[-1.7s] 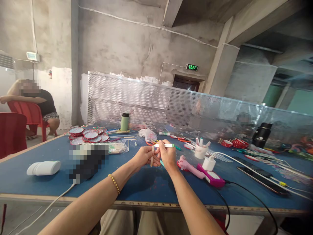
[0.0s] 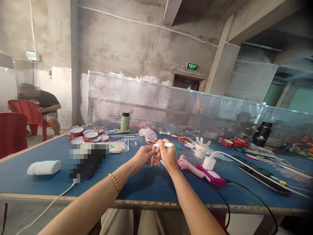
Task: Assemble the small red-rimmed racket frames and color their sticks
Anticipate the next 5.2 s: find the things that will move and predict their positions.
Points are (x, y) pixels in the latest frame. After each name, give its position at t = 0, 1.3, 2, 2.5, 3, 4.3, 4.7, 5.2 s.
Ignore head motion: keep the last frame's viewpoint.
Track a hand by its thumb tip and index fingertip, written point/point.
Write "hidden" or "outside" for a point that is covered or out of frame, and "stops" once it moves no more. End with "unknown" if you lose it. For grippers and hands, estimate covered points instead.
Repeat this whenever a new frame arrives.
wooden craft stick: (153, 157) (152, 156) (152, 156) (151, 155) hidden (157, 136) stops
right hand: (158, 139)/(158, 146) (159, 139)/(158, 145) (159, 138)/(158, 146) (161, 137)/(159, 140) (149, 141)/(148, 142) (154, 141)/(156, 139) stops

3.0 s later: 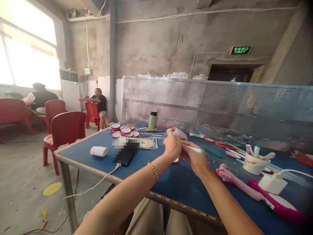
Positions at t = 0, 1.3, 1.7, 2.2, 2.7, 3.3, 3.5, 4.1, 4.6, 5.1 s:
wooden craft stick: hidden (191, 138) (192, 138) (191, 138) (187, 138) (175, 149) (175, 151) (182, 159) (188, 168) (188, 168)
white marker with green end: (194, 149) (201, 149) (202, 149) (202, 149) (198, 149) (186, 153) (184, 155) (186, 157) (158, 144) (162, 146)
black smartphone: (127, 154) (129, 152) (130, 152) (129, 153) (129, 153) (130, 151) (131, 151) (129, 155) (131, 156) (140, 167)
right hand: (182, 143)/(180, 143) (188, 144)/(190, 142) (189, 143)/(191, 142) (188, 143)/(190, 141) (184, 143)/(186, 142) (177, 153)/(178, 153) (180, 158)/(178, 159) (175, 149)/(174, 154) (149, 138)/(148, 142) (151, 144)/(151, 142)

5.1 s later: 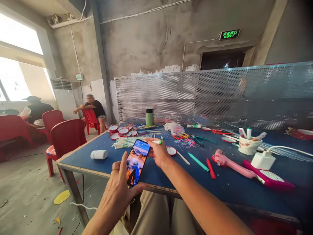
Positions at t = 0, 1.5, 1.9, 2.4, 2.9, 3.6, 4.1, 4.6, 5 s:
white marker with green end: (156, 142) (153, 144) (153, 143) (153, 143) (152, 140) (164, 132) (193, 163) (185, 163) (186, 159)
black smartphone: (136, 163) (131, 167) (130, 166) (129, 166) (130, 160) (126, 144) (129, 145) (122, 150) (122, 150)
left hand: (137, 177)/(125, 153) (133, 171)/(132, 173) (133, 170)/(131, 174) (126, 160)/(136, 168) (133, 163)/(124, 149) (127, 150)/(120, 133) (138, 155)/(130, 139) (182, 175)/(181, 175) (180, 172)/(181, 170)
right hand: (146, 141)/(146, 139) (143, 142)/(142, 140) (142, 141)/(141, 139) (142, 141)/(142, 140) (142, 139)/(142, 137) (157, 129)/(156, 128) (194, 158)/(191, 154) (189, 160)/(184, 158) (192, 159)/(184, 154)

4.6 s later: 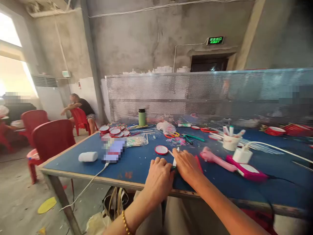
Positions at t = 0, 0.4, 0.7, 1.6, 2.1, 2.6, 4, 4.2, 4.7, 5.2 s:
wooden craft stick: (171, 153) (170, 151) (168, 148) (166, 139) (171, 151) (169, 150) (160, 144) (160, 143) (161, 143) (164, 144)
white marker with green end: (175, 161) (176, 156) (184, 157) (187, 144) (188, 137) (185, 138) (188, 137) stops
left hand: (172, 172)/(172, 172) (170, 169)/(171, 168) (171, 150)/(173, 155) (168, 136)/(169, 137) (174, 145)/(175, 146) (174, 144)/(175, 146) (166, 139)/(167, 140) (165, 138)/(167, 140) (163, 137)/(165, 138) (167, 138)/(169, 139)

